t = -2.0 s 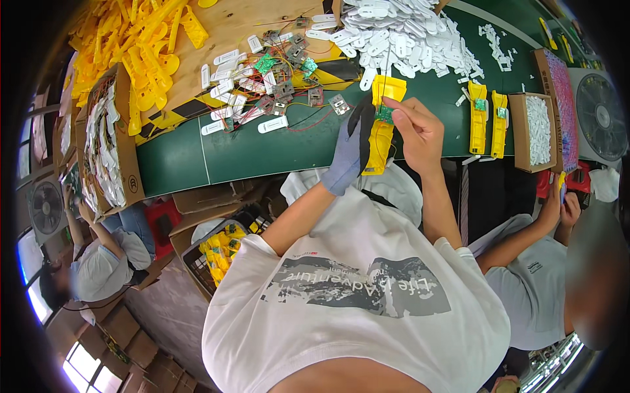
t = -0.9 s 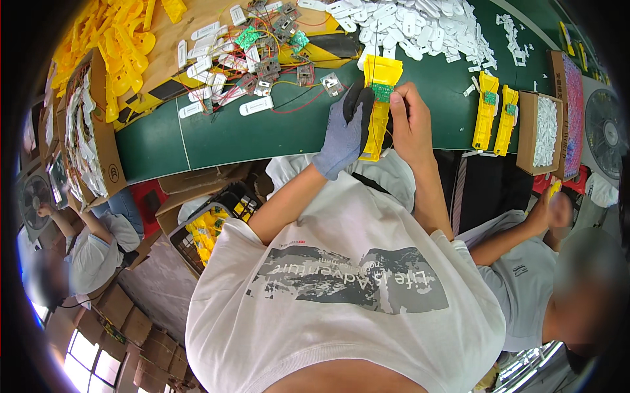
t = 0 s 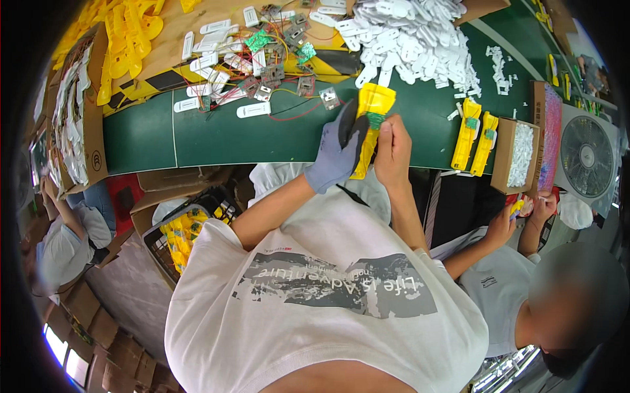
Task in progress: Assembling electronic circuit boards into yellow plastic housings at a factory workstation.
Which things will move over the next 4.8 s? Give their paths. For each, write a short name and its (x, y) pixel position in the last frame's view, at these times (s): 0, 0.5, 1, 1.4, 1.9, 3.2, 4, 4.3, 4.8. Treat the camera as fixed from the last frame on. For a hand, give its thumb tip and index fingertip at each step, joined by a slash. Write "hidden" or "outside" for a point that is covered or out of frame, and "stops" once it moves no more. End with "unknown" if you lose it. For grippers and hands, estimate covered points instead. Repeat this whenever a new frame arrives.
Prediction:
yellow plastic housing: (369, 131) (347, 124) (351, 129) (351, 131) (351, 130) (350, 125) (338, 111) (330, 111) (419, 123)
green circuit board with wires: (375, 120) (349, 113) (358, 115) (357, 116) (359, 118) hidden (335, 99) (379, 102) (423, 108)
small white plastic piece: (385, 76) (388, 76) (369, 123) (375, 128) (368, 121) (368, 128) (357, 111) (344, 113) (441, 120)
left hand: (361, 122)/(358, 97) (342, 114)/(341, 101) (350, 117)/(353, 105) (347, 124)/(351, 109) (348, 121)/(353, 108) (354, 135)/(357, 120) (329, 92)/(350, 82) (329, 90)/(338, 96) (380, 127)/(375, 95)
right hand: (381, 122)/(379, 131) (386, 84)/(394, 85) (364, 127)/(367, 127) (367, 132)/(370, 123) (361, 131)/(364, 116) (364, 143)/(369, 120) (350, 157)/(381, 110) (334, 162)/(362, 120) (426, 151)/(430, 140)

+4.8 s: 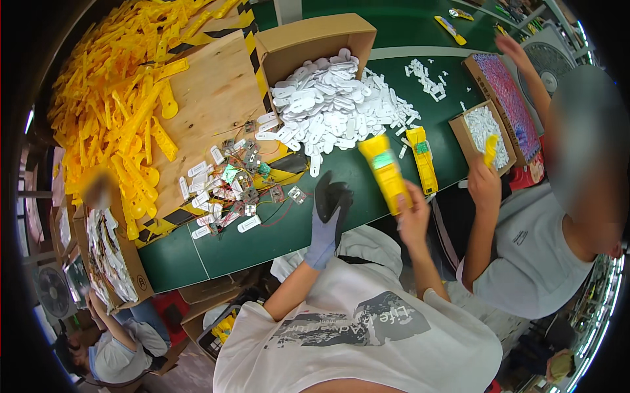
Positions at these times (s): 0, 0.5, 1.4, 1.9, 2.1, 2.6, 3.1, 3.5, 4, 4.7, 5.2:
yellow plastic housing: (386, 174) (463, 147) (453, 147) stops
green circuit board with wires: (382, 160) (462, 136) (452, 135) stops
yellow plastic housing: (163, 140) (163, 140) (174, 230) (222, 224) (233, 198) (289, 227) (275, 230) (226, 239) (271, 220) (283, 227) (276, 239)
green circuit board with wires: (296, 195) (296, 195) (298, 193) (301, 183) (305, 172) (316, 204) (311, 225) (315, 210) (298, 207) (308, 207) (311, 202)
left hand: (347, 199)/(333, 175) (193, 191)/(186, 184) (201, 228)/(186, 227) (243, 245)/(233, 229) (241, 220)/(227, 210) (288, 230)/(296, 205) (278, 230)/(266, 215) (234, 230)/(222, 214) (291, 212)/(274, 200) (298, 214)/(283, 200) (282, 226)/(272, 204)
right hand: (399, 195)/(400, 183) (474, 166)/(471, 162) (306, 201)/(305, 186) (312, 185)/(311, 177) (318, 171)/(317, 171) (326, 198)/(329, 195) (319, 216)/(319, 215) (323, 206)/(330, 205) (304, 211)/(311, 209) (313, 205)/(320, 202) (314, 201)/(324, 198)

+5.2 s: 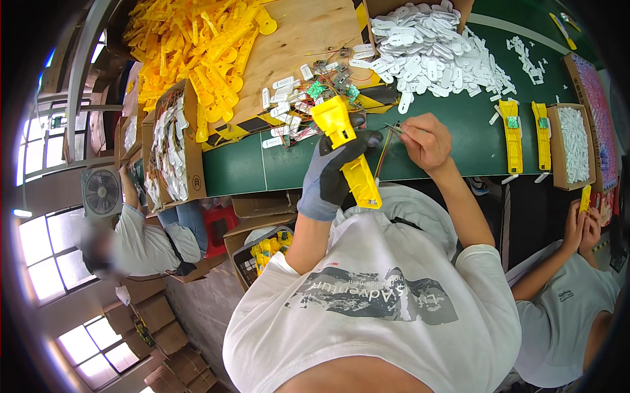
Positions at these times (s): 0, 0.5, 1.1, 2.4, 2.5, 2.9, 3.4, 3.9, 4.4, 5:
yellow plastic housing: (348, 152) (356, 134) (367, 153) (328, 143) (318, 133) (380, 145) (386, 148) stops
green circuit board with wires: (394, 128) (391, 117) (386, 123) (379, 156) (380, 175) (382, 138) (390, 136) stops
left hand: (358, 143)/(354, 122) (372, 126)/(360, 112) (374, 136)/(376, 131) (346, 137)/(338, 118) (338, 123)/(329, 108) (357, 121)/(380, 124) (371, 128)/(388, 129) (375, 127)/(387, 127) (381, 131)/(392, 126) (383, 135)/(390, 133)
right hand: (397, 132)/(407, 128) (401, 120)/(404, 121) (396, 125)/(402, 124) (387, 160)/(395, 156) (389, 176)/(396, 173) (393, 136)/(396, 134) (398, 131)/(401, 131) (400, 130)/(402, 131) (403, 130)/(405, 131) (400, 132)/(404, 136)

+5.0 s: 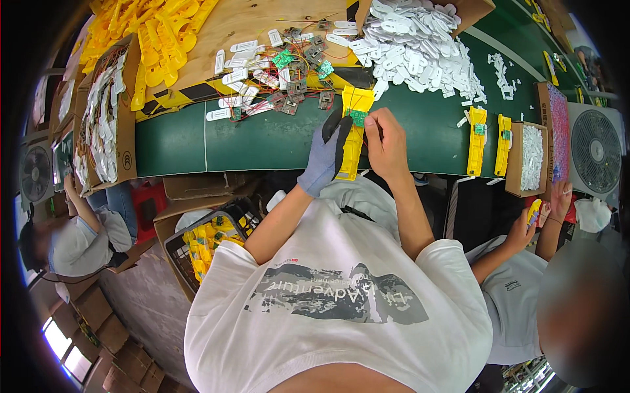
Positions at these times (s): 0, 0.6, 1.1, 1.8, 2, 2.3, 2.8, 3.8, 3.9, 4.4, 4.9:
yellow plastic housing: (351, 133) (349, 134) (350, 134) (352, 136) (354, 135) (354, 136) (357, 135) (445, 140) (481, 141) (497, 139) (503, 152)
green circuit board with wires: (357, 118) (349, 121) (351, 116) (356, 119) (358, 118) (359, 121) (364, 124) (451, 136) (486, 140) (499, 136) (506, 141)
small white plastic piece: (379, 89) (379, 89) (388, 113) (370, 133) (371, 118) (367, 120) (368, 124) (483, 144) (495, 147) hidden hidden
left hand: (349, 119)/(356, 118) (347, 123)/(336, 99) (348, 115)/(348, 107) (353, 119)/(351, 111) (353, 120)/(352, 110) (355, 123)/(353, 113) (356, 129)/(356, 117) (351, 173)/(352, 143) (340, 164)/(340, 135) outside outside
right hand: (369, 119)/(371, 124) (384, 97)/(392, 104) (384, 122)/(387, 112) (380, 117)/(370, 131) (366, 124)/(366, 121) (363, 132)/(366, 114) (366, 137)/(367, 118) (428, 160)/(451, 140) (471, 153)/(491, 151) (492, 146)/(502, 142) (482, 159)/(484, 153)

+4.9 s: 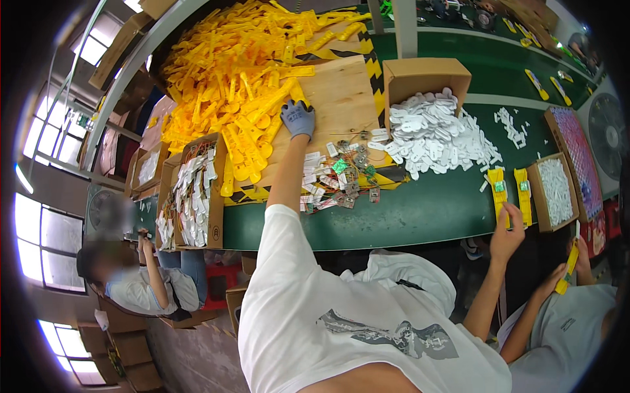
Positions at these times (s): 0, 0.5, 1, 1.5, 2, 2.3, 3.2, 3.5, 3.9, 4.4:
yellow plastic housing: (298, 96) (253, 138) (321, 264) (369, 278) (343, 210) (358, 186) (396, 160) (398, 163) (388, 176) (394, 185)
green circuit board with wires: (374, 196) (374, 196) (397, 184) (416, 194) (436, 162) (438, 167) (429, 171) (428, 174) (424, 182) (421, 181)
left hand: (312, 108)/(302, 108) (245, 152)/(218, 150) (290, 248)/(292, 225) (377, 285)/(382, 273) (355, 215)/(342, 199) (374, 193)/(351, 178) (415, 177)/(404, 155) (413, 181)/(402, 158) (406, 189)/(398, 167) (408, 198)/(403, 177)
right hand: (505, 210)/(506, 205) (379, 204)/(386, 192) (400, 192)/(404, 182) (426, 203)/(424, 191) (443, 165)/(439, 151) (436, 172)/(435, 162) (435, 178)/(429, 164) (433, 181)/(427, 166) (428, 192)/(425, 174) (426, 190)/(424, 172)

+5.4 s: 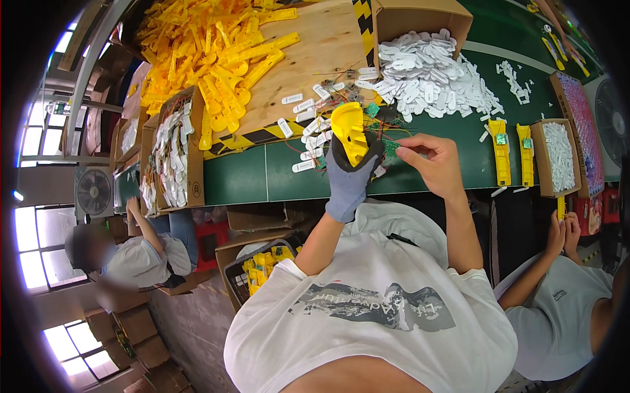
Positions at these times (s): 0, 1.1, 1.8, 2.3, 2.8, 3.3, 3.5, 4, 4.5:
yellow plastic housing: (352, 138) (382, 161) (384, 161) (386, 162) (380, 162) stops
green circuit board with wires: (390, 147) (388, 154) (391, 153) (392, 151) (381, 149) stops
left hand: (378, 149)/(361, 135) (367, 146)/(379, 144) (372, 148)/(382, 147) (380, 152)/(386, 146) (372, 152)/(379, 148) (374, 153)/(380, 147) (372, 154)/(377, 150) (368, 152)/(375, 140) (376, 150)/(373, 135)
right hand: (400, 153)/(398, 145) (397, 155)/(395, 150) (400, 153)/(398, 147) (400, 153)/(399, 147) (388, 150)/(393, 154) (391, 152)/(395, 155) (390, 153)/(393, 158) (414, 110)/(420, 110) (421, 112)/(419, 103)

